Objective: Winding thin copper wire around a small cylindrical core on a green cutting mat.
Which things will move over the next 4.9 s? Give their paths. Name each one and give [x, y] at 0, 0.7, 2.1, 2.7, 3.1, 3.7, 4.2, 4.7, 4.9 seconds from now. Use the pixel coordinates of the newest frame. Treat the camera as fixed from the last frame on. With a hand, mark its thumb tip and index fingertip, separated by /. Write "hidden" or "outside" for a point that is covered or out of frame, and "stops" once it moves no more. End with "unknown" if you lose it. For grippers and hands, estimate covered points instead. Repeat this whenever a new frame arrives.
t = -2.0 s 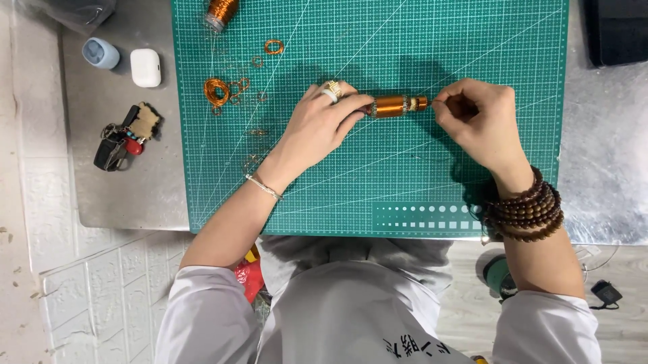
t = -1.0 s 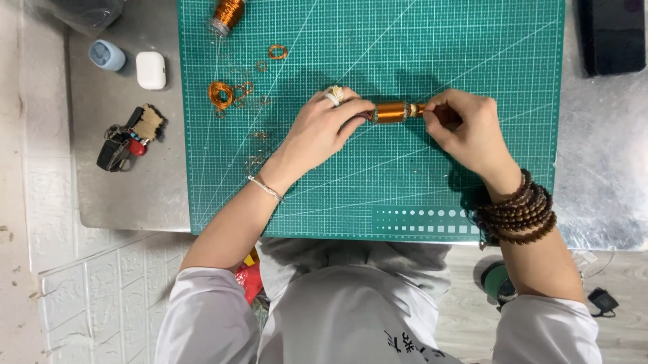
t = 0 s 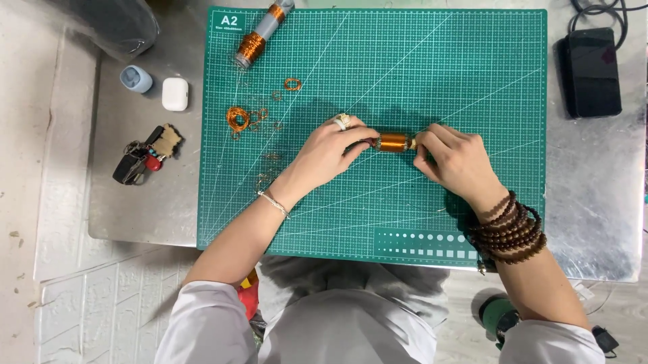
thin copper wire strand: [415, 144] [415, 144] [402, 158] [393, 169] [393, 170] [398, 152] [399, 163] stops
left hand: [365, 145]/[375, 138] [366, 145]/[374, 137] [398, 166]/[404, 146] [391, 171]/[388, 171] [389, 173]/[386, 174] [371, 150]/[369, 156] [396, 169]/[398, 157] [393, 161]/[394, 161] [389, 160]/[392, 161]
right hand: [417, 143]/[420, 148] [417, 149]/[418, 147] [405, 160]/[403, 157] [396, 171]/[389, 171] [396, 171]/[389, 173] [420, 156]/[416, 157] [401, 167]/[397, 164] [406, 165]/[401, 167] [411, 163]/[404, 167]

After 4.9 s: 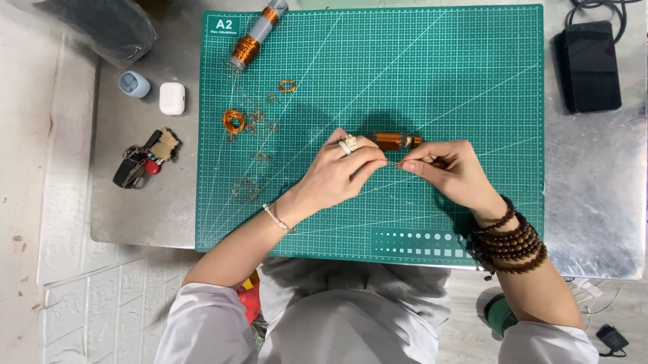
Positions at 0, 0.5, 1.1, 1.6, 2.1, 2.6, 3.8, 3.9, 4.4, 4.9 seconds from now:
thin copper wire strand: [394, 164] [397, 156] [391, 160] [388, 149] [395, 150] [398, 170] [385, 154] [385, 153] [395, 163] [387, 161]
left hand: [383, 160]/[386, 162] [377, 158]/[379, 148] [377, 156]/[381, 153] [351, 132]/[353, 133] [325, 113]/[331, 114] [397, 171]/[404, 159] [334, 125]/[336, 127] [322, 118]/[324, 119] [317, 114]/[323, 99] [369, 155]/[367, 157]
right hand: [405, 163]/[398, 167] [413, 159]/[407, 158] [403, 163]/[399, 168] [416, 161]/[411, 166] [418, 160]/[413, 163] [398, 173]/[393, 179] [403, 164]/[401, 174] [404, 164]/[403, 174] [401, 163]/[398, 170] [400, 164]/[398, 171]

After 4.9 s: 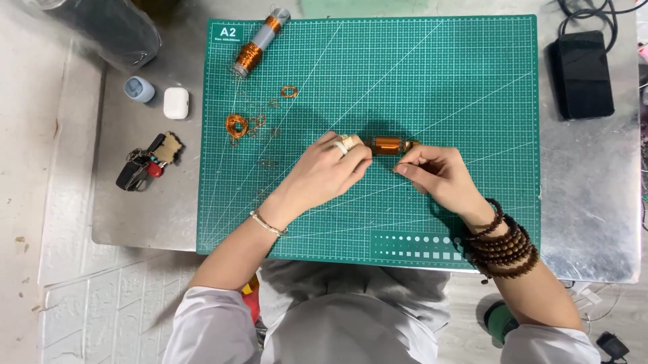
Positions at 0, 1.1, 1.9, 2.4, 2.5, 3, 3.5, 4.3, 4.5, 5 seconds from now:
thin copper wire strand: [386, 165] [385, 154] [379, 176] [380, 185] [385, 177] [421, 146] [414, 152] [391, 169] stops
left hand: [368, 159]/[367, 161] [342, 142]/[343, 147] [373, 176]/[372, 176] [363, 176]/[365, 177] [358, 171]/[361, 172] [361, 155]/[364, 135] [368, 155]/[372, 141] [383, 171]/[386, 169] [383, 169]/[384, 169] [379, 165]/[381, 159]
right hand: [398, 168]/[397, 175] [411, 159]/[402, 130] [382, 178]/[379, 185] [388, 181]/[388, 190] [393, 177]/[387, 184] [428, 147]/[424, 147] [418, 155]/[413, 154] [395, 169]/[389, 172] [395, 169]/[391, 176] [401, 167]/[399, 175]

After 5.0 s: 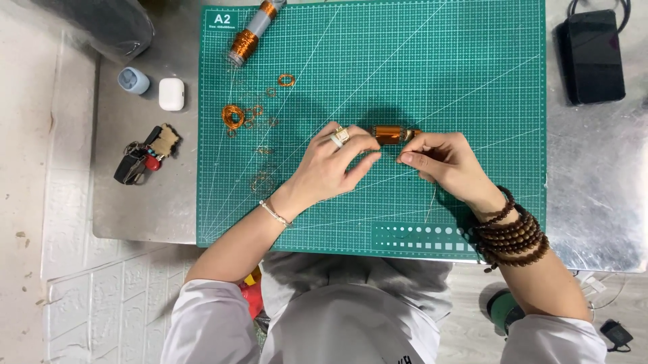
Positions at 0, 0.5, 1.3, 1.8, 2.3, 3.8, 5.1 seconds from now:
left hand: [379, 154]/[381, 148] [384, 159]/[386, 158] [375, 155]/[375, 157] [375, 158]/[376, 158] [372, 154]/[375, 156] [379, 164]/[373, 166] [374, 162]/[373, 171]

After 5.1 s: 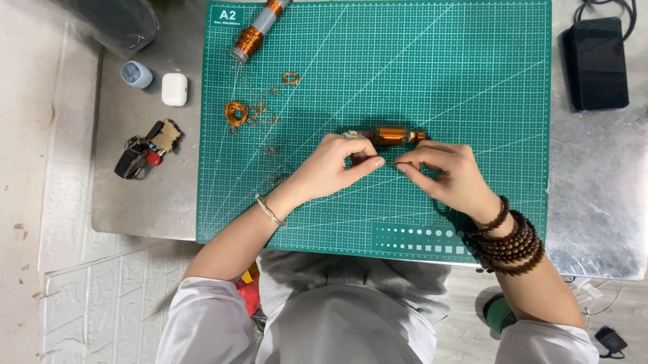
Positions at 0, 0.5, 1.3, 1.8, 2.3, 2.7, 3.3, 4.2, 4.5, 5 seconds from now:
thin copper wire strand: [392, 164] [396, 157] [426, 136] [431, 140] stops
left hand: [378, 163]/[376, 172] [372, 150]/[372, 156] [366, 139]/[368, 129] stops
right hand: [400, 162]/[394, 163] [407, 157]/[401, 160] [430, 137]/[431, 137] [435, 144]/[436, 144] stops

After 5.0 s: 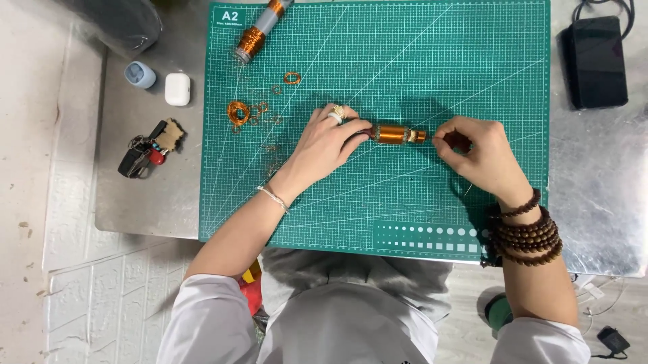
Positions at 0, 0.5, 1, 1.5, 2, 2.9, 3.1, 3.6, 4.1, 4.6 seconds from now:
thin copper wire strand: [432, 136] [432, 137] [432, 137] [431, 138] [428, 139] [418, 141] [418, 140] [416, 140] stops
right hand: [435, 142]/[435, 142] [435, 141]/[435, 141] [436, 141]/[438, 140] [435, 140]/[433, 142] [432, 144]/[433, 142] [418, 143]/[419, 143] stops

